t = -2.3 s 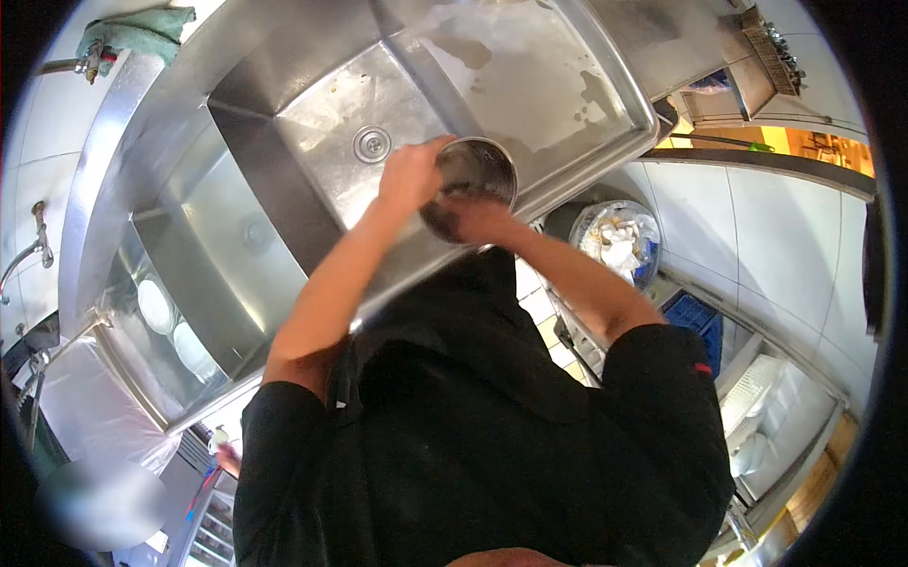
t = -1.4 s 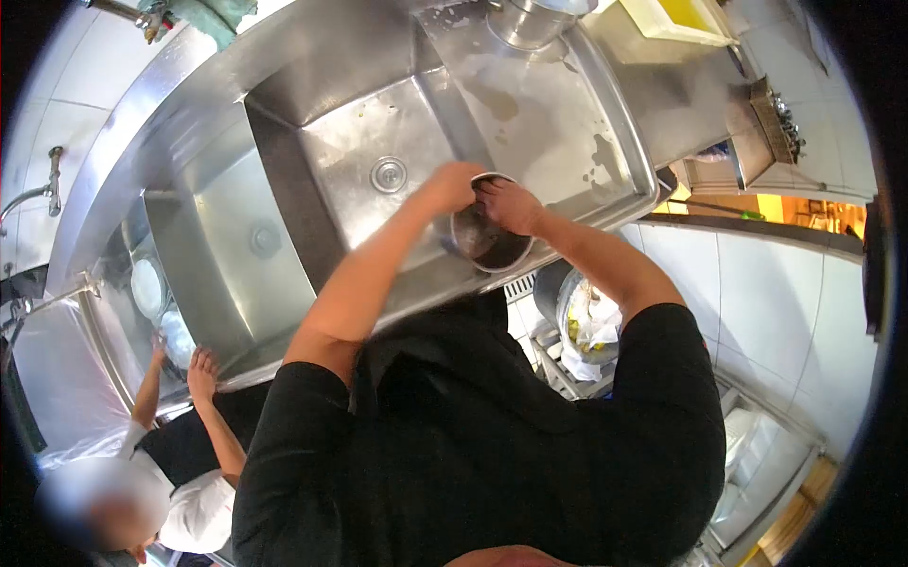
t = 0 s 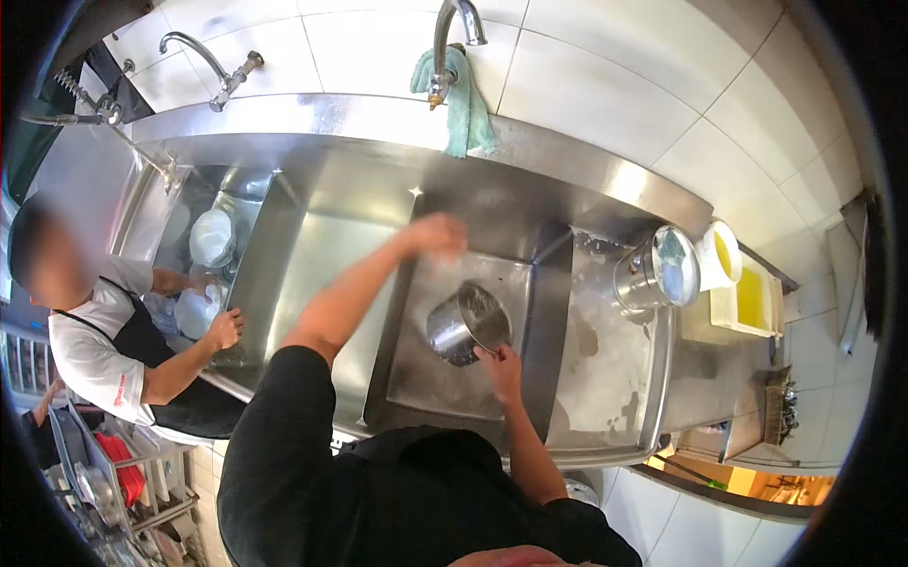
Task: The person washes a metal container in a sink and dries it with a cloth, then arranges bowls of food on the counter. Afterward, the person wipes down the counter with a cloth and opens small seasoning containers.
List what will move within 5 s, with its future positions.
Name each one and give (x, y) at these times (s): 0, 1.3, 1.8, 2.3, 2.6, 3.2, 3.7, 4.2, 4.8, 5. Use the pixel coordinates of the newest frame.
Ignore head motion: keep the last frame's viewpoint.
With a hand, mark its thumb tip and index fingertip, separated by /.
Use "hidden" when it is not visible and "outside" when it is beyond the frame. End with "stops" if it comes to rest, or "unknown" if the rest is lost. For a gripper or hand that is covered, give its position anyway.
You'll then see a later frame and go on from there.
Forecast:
cylindrical steel container: (468, 325) (461, 333) (482, 295) (464, 337) (459, 331) (454, 361) (517, 307) (472, 333) (465, 397) (469, 458)
left hand: (462, 246)/(463, 231) (473, 288)/(477, 280) (472, 286)/(476, 283) (459, 299)/(465, 291) (462, 298)/(464, 291) (466, 304)/(469, 296) (459, 303)/(462, 305) (441, 117)/(428, 81) (462, 257)/(470, 235) (467, 390)/(473, 385)
right hand: (476, 351)/(487, 358) (480, 320)/(470, 329) (490, 296)/(472, 283) (452, 346)/(469, 346) (447, 354)/(463, 352) (459, 356)/(471, 358) (539, 279)/(540, 296) (464, 345)/(486, 347) (492, 453)/(453, 424) (486, 497)/(458, 467)

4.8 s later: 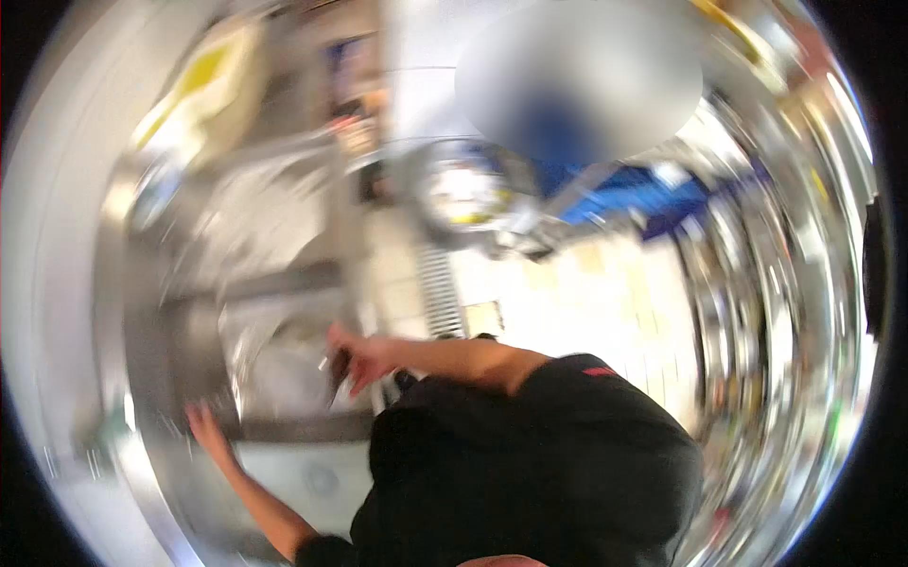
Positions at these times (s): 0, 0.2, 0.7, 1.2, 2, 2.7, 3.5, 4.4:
cylindrical steel container: (295, 369) (350, 346) (623, 271) (693, 333) (746, 283) (766, 239) (763, 203) (757, 188)
yellow cloth: hidden hidden (738, 175) (738, 175) (738, 175) (738, 175) (736, 167) (728, 152)
left hand: (201, 402)/(187, 397) (292, 368)/(296, 356) (515, 292)/(509, 287) (575, 274)/(568, 275) (696, 258)/(689, 257) (737, 203)/(735, 202) (739, 178)/(738, 172) (740, 159)/(738, 159)
right hand: (334, 325)/(339, 361) (391, 306)/(371, 346) (644, 278)/(630, 294) (691, 358)/(680, 344) (745, 306)/(736, 295) (762, 254)/(757, 244) (768, 221)/(760, 217) (751, 199)/(755, 203)

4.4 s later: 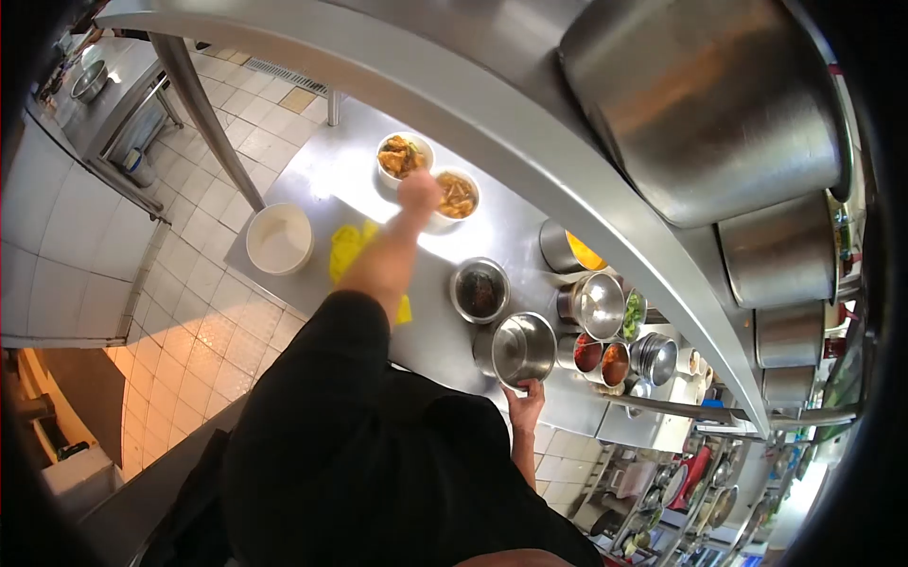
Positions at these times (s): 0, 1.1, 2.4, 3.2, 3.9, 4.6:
cylindrical steel container: (515, 350) (473, 263) (496, 251) stops
white paper bowl of food: (403, 157) (335, 164) (138, 330) (107, 216) (125, 64) (101, 61)
white paper bowl of food: (453, 196) (377, 242) (174, 356) (128, 231) (131, 72) (110, 63)
left hand: (431, 179)/(426, 181) (347, 203)/(338, 202) (154, 349)/(154, 344) (118, 228)/(117, 229) (127, 71)/(127, 73) (108, 60)/(107, 62)
right hand: (503, 386)/(520, 387) (482, 294)/(493, 297) (475, 273)/(492, 277) (300, 327)/(312, 333) (188, 113)/(191, 118) (184, 164)/(184, 169)

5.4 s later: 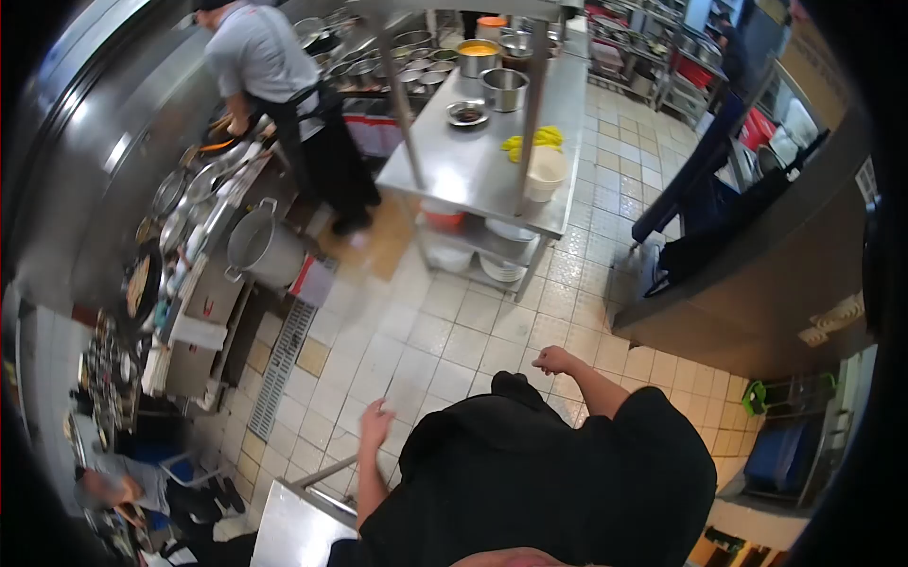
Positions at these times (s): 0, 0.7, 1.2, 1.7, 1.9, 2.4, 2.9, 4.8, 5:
cylindrical steel container: (504, 89) (504, 89) (504, 89) (506, 95) (526, 72) (583, 69) (597, 87) hidden (605, 26)
yellow cloth: (531, 142) (531, 142) (540, 148) (551, 119) (562, 107) (560, 110) stops
left hand: (391, 415)/(383, 404) (577, 181)/(574, 173) (553, 102)/(544, 96) (531, 92)/(524, 96) (550, 69)/(541, 75) (596, 58)/(588, 60) (615, 80)/(606, 80) unknown
right hand: (532, 364)/(542, 370) (612, 191)/(611, 188) (547, 156)/(536, 147) (571, 111)/(561, 108) (581, 78)/(573, 79) outside outside unknown

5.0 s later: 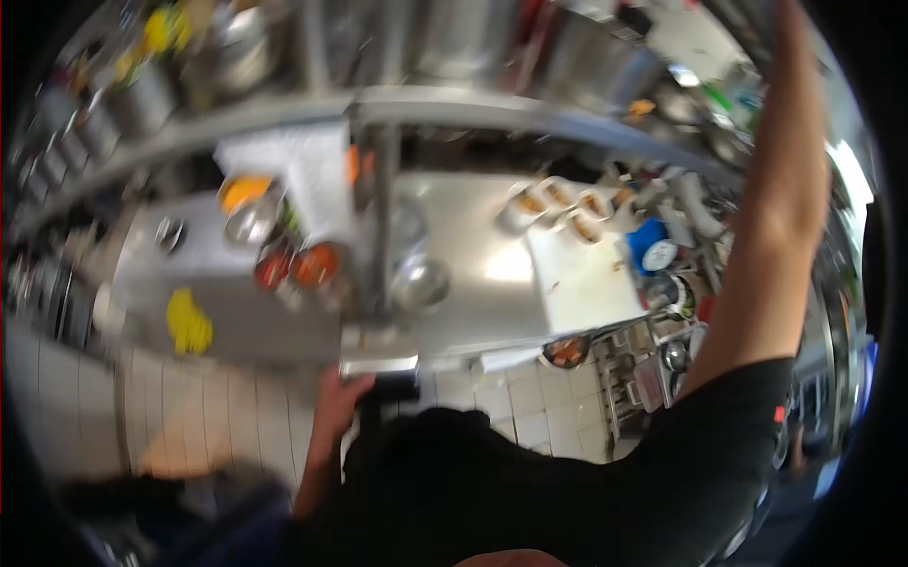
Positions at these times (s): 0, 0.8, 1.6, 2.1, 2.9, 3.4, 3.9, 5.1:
cylindrical steel container: (379, 370) (408, 399) (344, 378) (349, 419) (385, 405) (422, 401) (425, 400) (371, 397)
purple cloth: hidden (413, 316) (429, 369) (372, 403) (433, 428) (458, 416) (452, 419) (446, 404)
left hand: (371, 377)/(368, 363) (410, 428)/(411, 417) (285, 389)/(312, 361) (369, 444)/(367, 443) (373, 403)/(373, 387) (427, 411)/(418, 390) (416, 397)/(419, 374) (349, 391)/(351, 368)
right hand: outside (404, 320)/(393, 309) (389, 376)/(384, 355) (374, 386)/(364, 370) (405, 431)/(391, 421) (419, 412)/(419, 404) (428, 424)/(421, 417) (450, 361)/(421, 372)

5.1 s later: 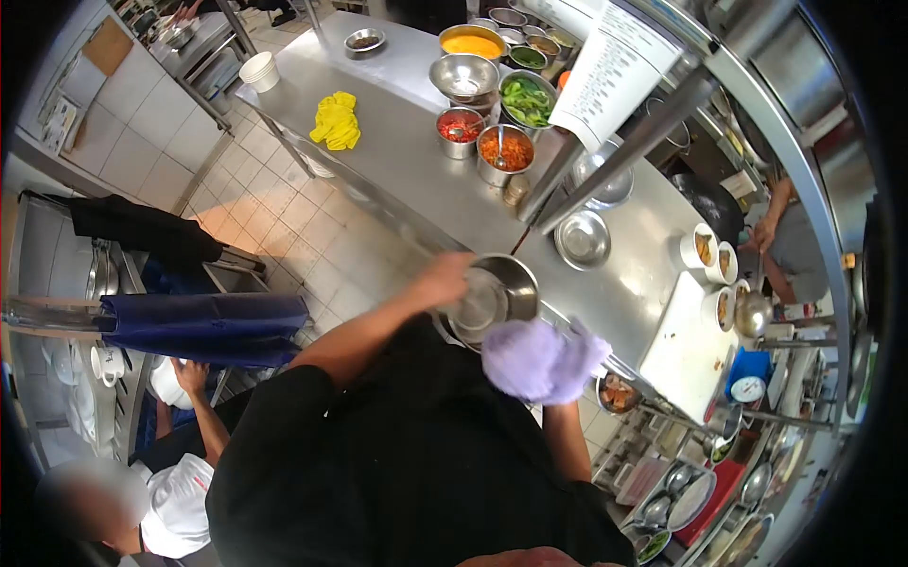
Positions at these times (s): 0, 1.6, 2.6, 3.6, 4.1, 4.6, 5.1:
cylindrical steel container: (485, 301) (398, 79) hidden hidden hidden hidden hidden
yellow cloth: (336, 122) hidden (487, 149) stops

